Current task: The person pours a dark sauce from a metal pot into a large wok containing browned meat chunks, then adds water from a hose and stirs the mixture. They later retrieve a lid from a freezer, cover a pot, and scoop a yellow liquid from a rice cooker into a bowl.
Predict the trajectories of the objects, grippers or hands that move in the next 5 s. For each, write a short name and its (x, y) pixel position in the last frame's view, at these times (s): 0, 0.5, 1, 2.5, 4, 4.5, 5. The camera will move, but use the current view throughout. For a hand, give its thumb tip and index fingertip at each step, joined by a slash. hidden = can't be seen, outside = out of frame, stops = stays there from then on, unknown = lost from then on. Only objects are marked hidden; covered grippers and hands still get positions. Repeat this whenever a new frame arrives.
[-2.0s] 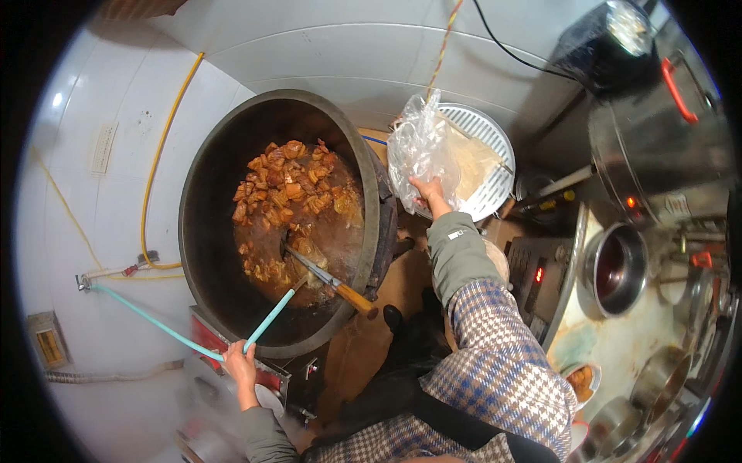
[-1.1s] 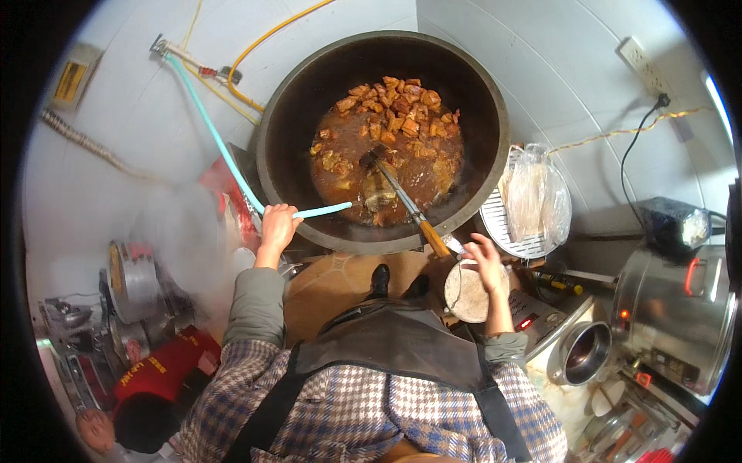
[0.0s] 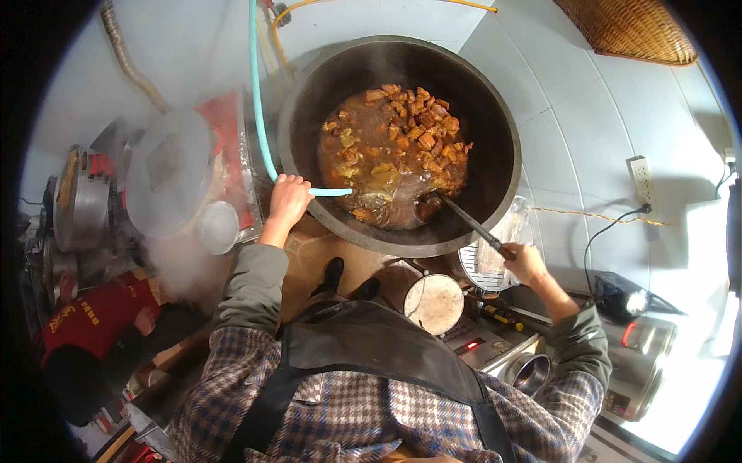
turquoise water hose: (257, 110) (260, 105) (263, 119) (257, 100) (268, 106) (269, 109) (283, 66)
long metal spatula with wooden handle: (466, 218) (424, 186) (486, 205) (456, 199) (419, 206) (409, 204) (404, 191)
left hand: (311, 196)/(305, 193) (315, 190)/(309, 188) (312, 192)/(306, 189) (311, 185)/(305, 183) (324, 188)/(318, 185) (321, 192)/(316, 189) (338, 160)/(340, 147)
right hand: (509, 260)/(504, 249) (443, 223)/(444, 211) (520, 261)/(522, 244) (510, 266)/(511, 240) (453, 274)/(456, 249) (439, 260)/(441, 238) (354, 186)/(361, 177)

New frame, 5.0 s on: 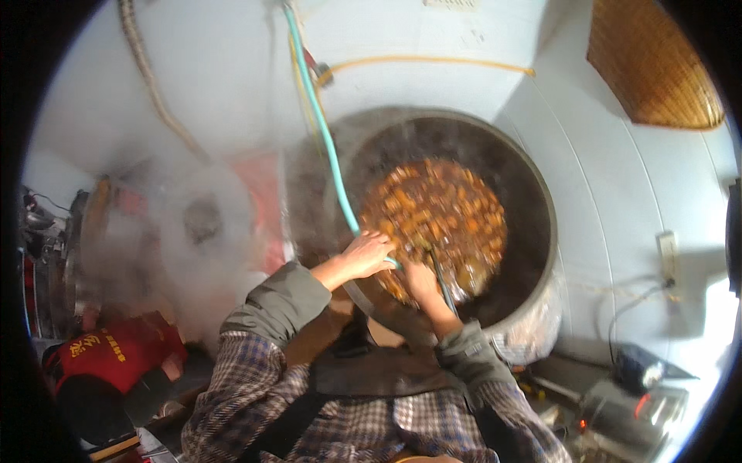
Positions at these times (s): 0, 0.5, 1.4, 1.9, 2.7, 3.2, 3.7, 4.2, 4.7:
turquoise water hose: (328, 145) (340, 174) (316, 171) (308, 182) (306, 165) (305, 184) stops
long metal spatula with wooden handle: (443, 284) (443, 284) (448, 293) (523, 340) (443, 232) (438, 286) (471, 335) (436, 249) (513, 318)
left hand: (384, 254)/(386, 241) outside (375, 282)/(371, 276) (362, 283)/(355, 280) (361, 281)/(355, 278) stops
right hand: (396, 274)/(403, 264) (416, 303)/(418, 293) (455, 335)/(467, 315) (560, 368)/(556, 350) (441, 273)/(452, 258) (461, 344)/(467, 318) (508, 377)/(506, 354) (442, 286)/(451, 270) (567, 364)/(562, 344)

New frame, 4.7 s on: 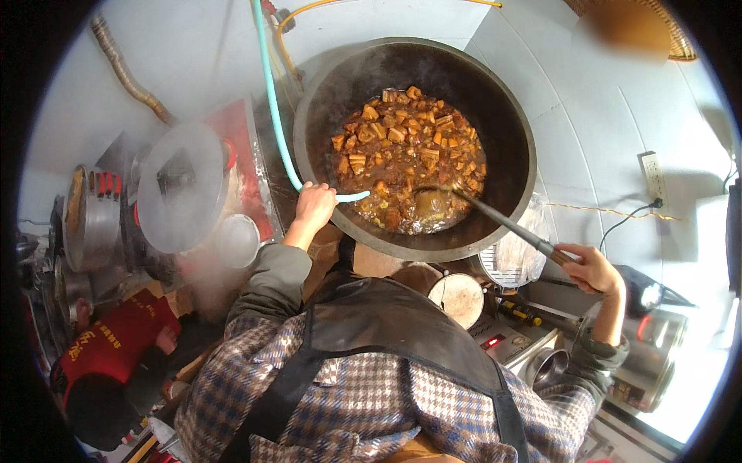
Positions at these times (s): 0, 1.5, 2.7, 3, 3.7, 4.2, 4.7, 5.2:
turquoise water hose: (275, 116) (262, 99) (258, 102) (257, 106) (259, 106) (260, 99) (261, 104) (256, 99)
long metal spatula with wooden handle: (501, 219) (430, 166) (461, 211) (465, 206) (474, 206) (499, 246) (436, 223) (439, 219)
right hand: (564, 268)/(556, 249) (437, 219)/(444, 200) (463, 272)/(458, 258) (467, 271)/(478, 252) (487, 259)/(494, 241) (550, 274)/(538, 251) (456, 254)/(457, 239) (456, 252)/(458, 237)

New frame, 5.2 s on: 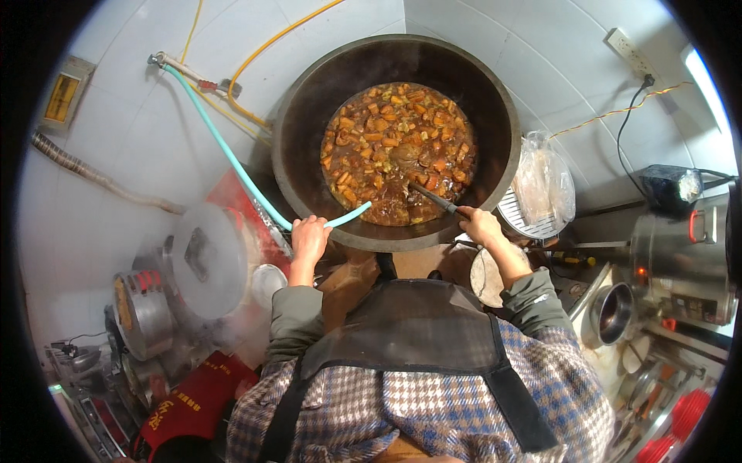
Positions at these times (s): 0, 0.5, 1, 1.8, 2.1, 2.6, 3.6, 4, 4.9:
turquoise water hose: (236, 166) (244, 168) (263, 173) (232, 166) (214, 113) stops
long metal spatula with wooden handle: (436, 199) (447, 201) (430, 201) (379, 202) hidden hidden hidden hidden hidden
left hand: (330, 230)/(323, 228) (333, 227)/(327, 225) (338, 231)/(333, 232) (262, 182)/(260, 177) (312, 284)/(297, 275) (255, 399)/(248, 383) (492, 424)/(496, 419) (462, 462)/(462, 459) (278, 454)/(274, 455)
right hand: (465, 224)/(462, 209) (478, 225)/(473, 210) (454, 219)/(448, 202) (388, 224)/(377, 217) (343, 256)/(330, 256) (258, 417)/(253, 417) outside/(327, 462) (322, 447)/(328, 445) (246, 411)/(249, 410)

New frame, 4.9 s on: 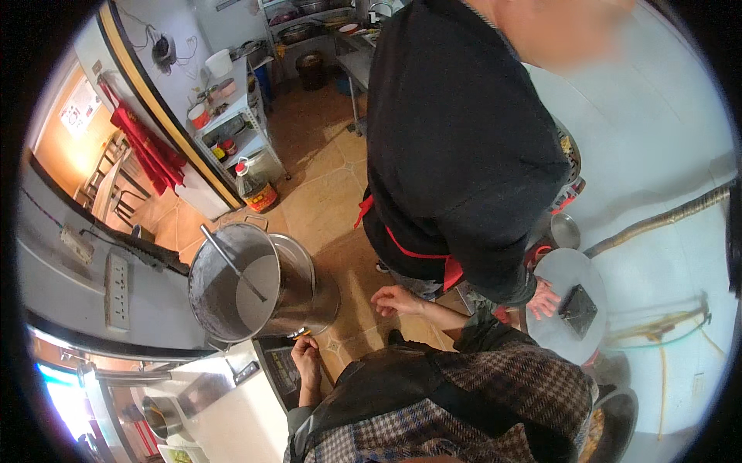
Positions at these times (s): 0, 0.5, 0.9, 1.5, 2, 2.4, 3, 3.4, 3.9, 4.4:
tall steel pot of white batter with ladle: (255, 287) (255, 287) (255, 287) (255, 287) (259, 289) (251, 287) (243, 299) hidden hidden hidden
left hand: (312, 347)/(312, 347) (329, 314)/(330, 305) (314, 355)/(315, 349) (253, 334)/(257, 335) (238, 340)/(241, 343) (259, 326)/(263, 329) (205, 301)/(212, 304) (231, 154)/(229, 154) (260, 112)/(262, 111) (286, 101)/(287, 103)
right hand: (378, 303)/(374, 301) (399, 320)/(395, 318) (383, 344)/(379, 343) (370, 313)/(366, 312) (250, 219)/(249, 222) (213, 223)/(215, 229) (263, 209)/(263, 214) (301, 138)/(302, 143) (363, 128)/(360, 128) (381, 120)/(384, 119)

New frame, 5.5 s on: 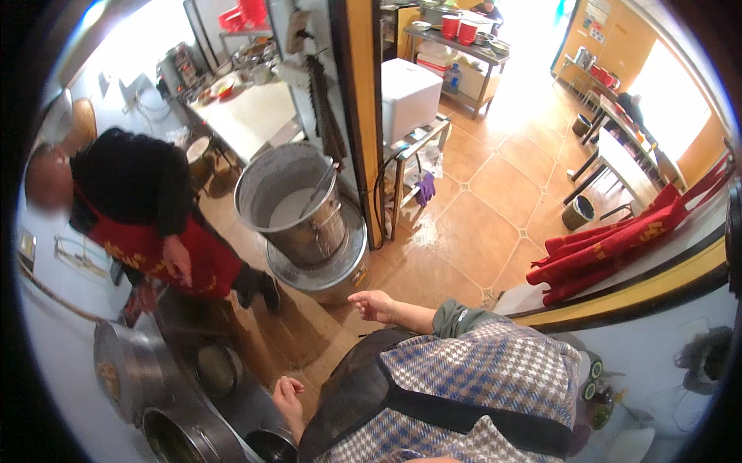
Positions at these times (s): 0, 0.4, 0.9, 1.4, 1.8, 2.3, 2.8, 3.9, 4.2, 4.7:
left hand: (281, 379)/(295, 387) (301, 323)/(322, 334) (377, 264)/(376, 281) (432, 220)/(426, 223) (424, 207)/(422, 207) (459, 128)/(457, 128) (482, 111)/(480, 114) (529, 50)/(530, 51) (511, 45)/(511, 45) (495, 21)/(495, 21)
right hand: (352, 296)/(349, 299) (370, 232)/(368, 235) (462, 245)/(453, 251) (528, 210)/(524, 217) (530, 152)/(527, 156) (548, 184)/(548, 188) (555, 151)/(555, 154) (552, 95)/(552, 97) (532, 60)/(531, 62) (526, 58)/(527, 59)

